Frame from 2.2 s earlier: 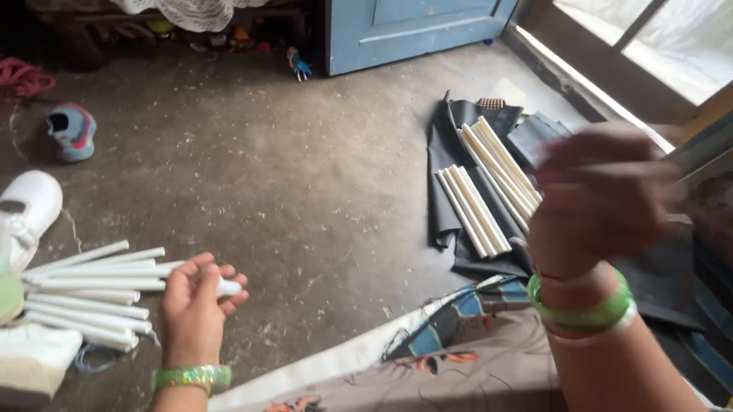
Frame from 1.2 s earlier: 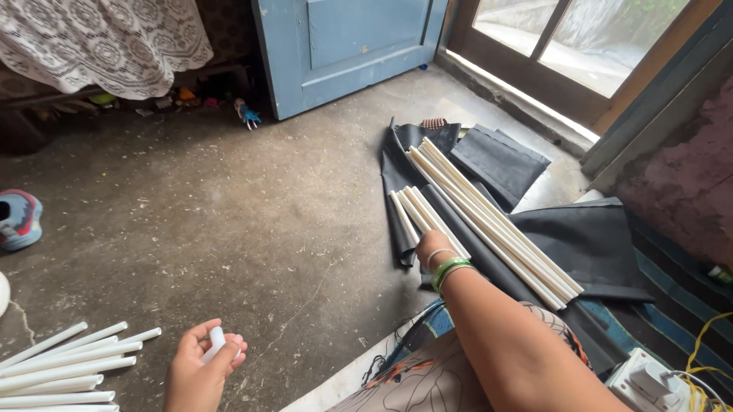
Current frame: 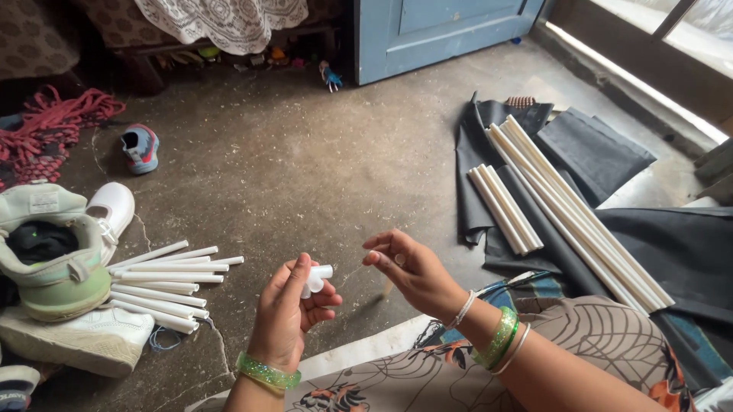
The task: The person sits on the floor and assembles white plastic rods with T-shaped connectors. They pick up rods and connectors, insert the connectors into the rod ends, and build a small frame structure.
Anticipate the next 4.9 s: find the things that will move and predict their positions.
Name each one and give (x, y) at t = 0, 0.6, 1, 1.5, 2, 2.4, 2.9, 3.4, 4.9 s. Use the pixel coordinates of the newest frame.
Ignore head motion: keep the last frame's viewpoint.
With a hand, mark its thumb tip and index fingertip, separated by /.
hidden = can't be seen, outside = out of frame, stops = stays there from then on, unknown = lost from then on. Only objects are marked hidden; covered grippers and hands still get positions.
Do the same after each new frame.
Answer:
short white plastic rod: (393, 276) (386, 258) (369, 273) (366, 274) (369, 275) (382, 274) (402, 253) (414, 245) (411, 252)
white plastic corner connector: (315, 278) (325, 275) (325, 276) (328, 280) (319, 269) (333, 249) (372, 221) (364, 225) (311, 260)
left hand: (302, 258)/(318, 269) (319, 263)/(328, 259) (321, 266)/(331, 263) (316, 260)/(337, 265) (303, 256)/(327, 249) (341, 249)/(337, 232) (374, 221)/(373, 197) (366, 241)/(360, 201) (299, 236)/(322, 264)
right hand: (375, 258)/(368, 247) (373, 249)/(372, 241) (361, 266)/(355, 251) (362, 262)/(351, 246) (361, 269)/(352, 251) (364, 264)/(350, 232) (389, 242)/(374, 207) (375, 251)/(366, 208) (358, 266)/(351, 246)

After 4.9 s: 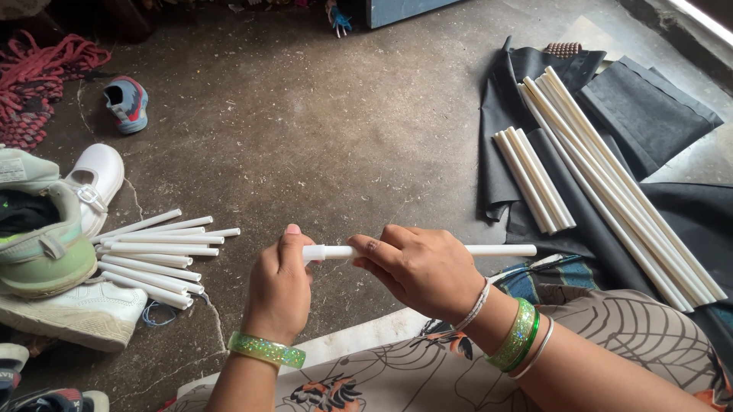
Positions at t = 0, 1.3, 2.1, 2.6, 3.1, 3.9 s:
short white plastic rod: (424, 251) (435, 254) (422, 293) (420, 284) (420, 283) (393, 283)
white plastic corner connector: (307, 253) (322, 257) (326, 273) (331, 260) (330, 257) (312, 238)
left hand: (291, 226)/(320, 256) (294, 228)/(332, 261) (314, 247)/(319, 281) (311, 229)/(320, 269) (308, 227)/(320, 266) (273, 209)/(306, 261)
right hand: (359, 266)/(352, 242) (361, 273)/(364, 254) (354, 290)/(366, 291) (351, 277)/(363, 275) (350, 273)/(369, 276) (347, 267)/(361, 280)

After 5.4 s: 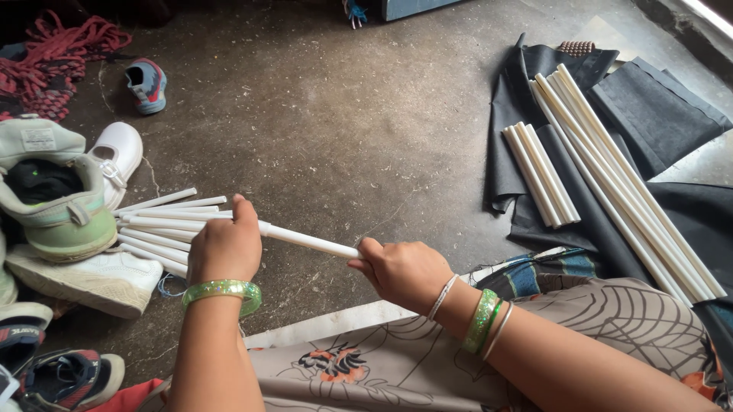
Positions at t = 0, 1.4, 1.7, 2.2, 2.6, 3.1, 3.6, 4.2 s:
short white plastic rod: (338, 248) (314, 233) (335, 202) (343, 184) (336, 191) (340, 220) (324, 229) (367, 238)
white plastic corner connector: (262, 228) (233, 185) (241, 182) (253, 170) (248, 187) (243, 242) (238, 268) (347, 158)
left hand: (240, 194)/(250, 238) (259, 190)/(267, 196) (269, 196)/(275, 207) (259, 200)/(249, 198) (228, 198)/(237, 191) (373, 225)/(365, 201) (352, 228)/(353, 207) (358, 251)/(376, 244)
right hand: (351, 264)/(373, 259) (376, 285)/(361, 267) (392, 224)/(380, 214) (407, 189)/(399, 205) (403, 192)/(399, 208) (403, 177)/(396, 212) (446, 166)/(447, 174) (401, 222)/(387, 197)

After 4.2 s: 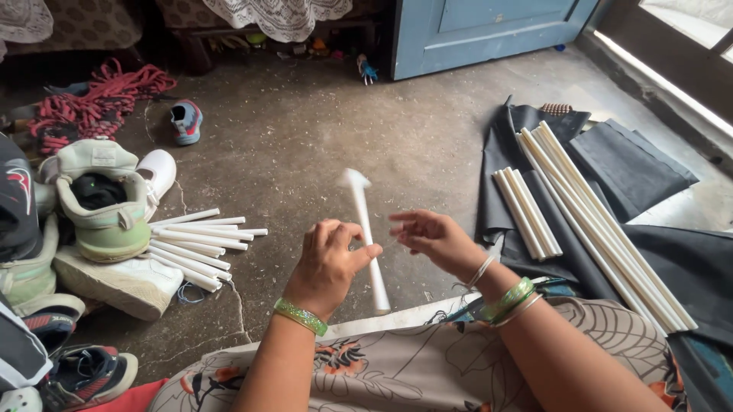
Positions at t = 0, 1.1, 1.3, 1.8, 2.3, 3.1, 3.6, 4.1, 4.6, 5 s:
short white plastic rod: (370, 248) (396, 280) (392, 285) (396, 291) (435, 266) (440, 223) (438, 231) (444, 229) (439, 232) (445, 226)
white plastic corner connector: (356, 181) (470, 271) (459, 266) (466, 269) (517, 250) (522, 205) (521, 216) (530, 221) stops
white plastic corner connector: hidden hidden hidden outside (199, 315) (349, 235) (346, 236) (342, 235) (341, 230) (346, 226)
left hand: (361, 259)/(377, 253) (338, 292)/(337, 272) (237, 336)/(228, 316) outside (214, 333)/(191, 297) (366, 251)/(355, 221) (365, 255)/(354, 219) (353, 252)/(350, 220) (351, 246)/(344, 213) (349, 241)/(340, 207)
right hand: (399, 237)/(387, 217) (356, 294)/(349, 275) (350, 309)/(330, 288) (353, 316)/(332, 296) (385, 288)/(372, 267) (398, 240)/(388, 226) (394, 246)/(385, 232) (398, 242)/(389, 225) (393, 244)/(385, 229) (399, 236)/(392, 219)

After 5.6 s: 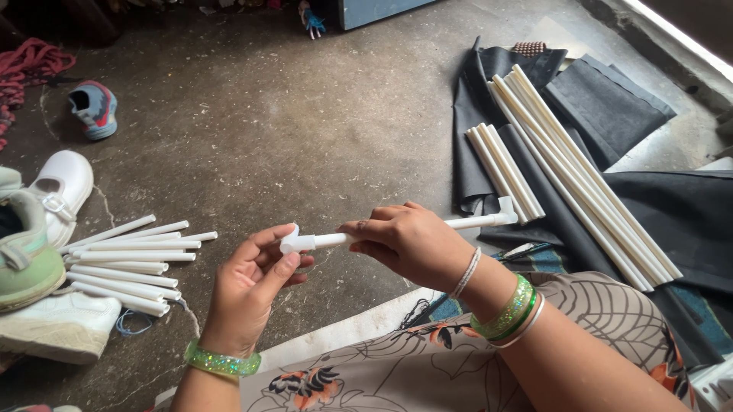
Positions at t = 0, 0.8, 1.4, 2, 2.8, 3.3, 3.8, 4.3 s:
short white plastic rod: (399, 230) (397, 240) (398, 241) (386, 250) (350, 238) (351, 249) (348, 254) (344, 251)
white plastic corner connector: (506, 213) (509, 210) (507, 206) (489, 227) (455, 195) (448, 211) (431, 227) (427, 220)
white plastic corner connector: (293, 241) (289, 250) (287, 260) (275, 264) (242, 279) (258, 283) stops
left hand: (294, 258)/(294, 231) (301, 252)/(313, 259) (318, 268)/(312, 259) (298, 269)/(299, 263) (217, 255)/(235, 253) (231, 255)/(249, 261) (238, 255)/(249, 257) (238, 257)/(254, 263)
right hand: (353, 250)/(341, 231) (348, 268)/(335, 247) (347, 275)/(341, 251) (331, 280)/(327, 258) (431, 160)/(437, 197) (433, 173)/(439, 206) (417, 196)/(431, 223) (417, 185)/(426, 217)

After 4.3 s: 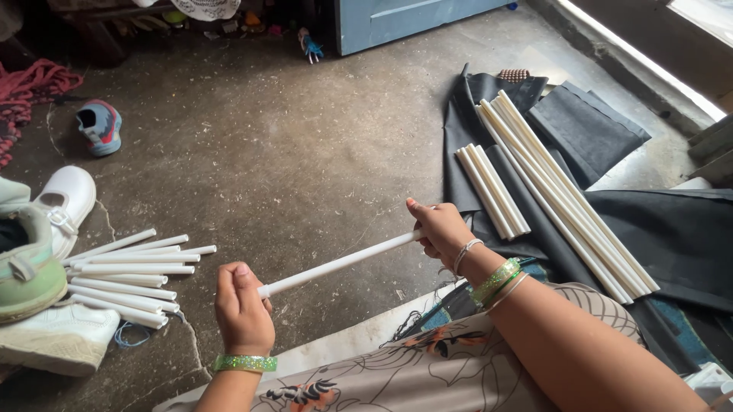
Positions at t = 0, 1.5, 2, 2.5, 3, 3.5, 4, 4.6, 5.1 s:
short white plastic rod: (341, 262) (326, 245) (333, 244) (328, 262) (338, 273) (339, 277) (338, 277) (345, 277) (347, 277)
white plastic corner connector: (419, 232) (410, 218) (414, 214) (404, 237) (407, 249) (408, 252) stops
white plastic corner connector: (262, 292) (241, 271) (248, 276) (255, 285) (266, 289) (271, 299) (266, 297) (275, 296) (276, 299)
left hand: (241, 267)/(255, 274) (213, 251)/(238, 266) (222, 253)/(245, 274) (242, 260)/(248, 278) (266, 285)/(268, 297) (263, 286)/(267, 294) (259, 289)/(262, 295) (272, 287)/(271, 297) (243, 284)/(234, 292)
right hand: (410, 200)/(419, 230) (421, 182)/(411, 214) (424, 178)/(413, 210) (408, 210)/(397, 224) (406, 235)/(403, 245) (405, 245)/(404, 247) (406, 245)/(406, 247) (409, 246)/(410, 246) (406, 243)/(411, 243)

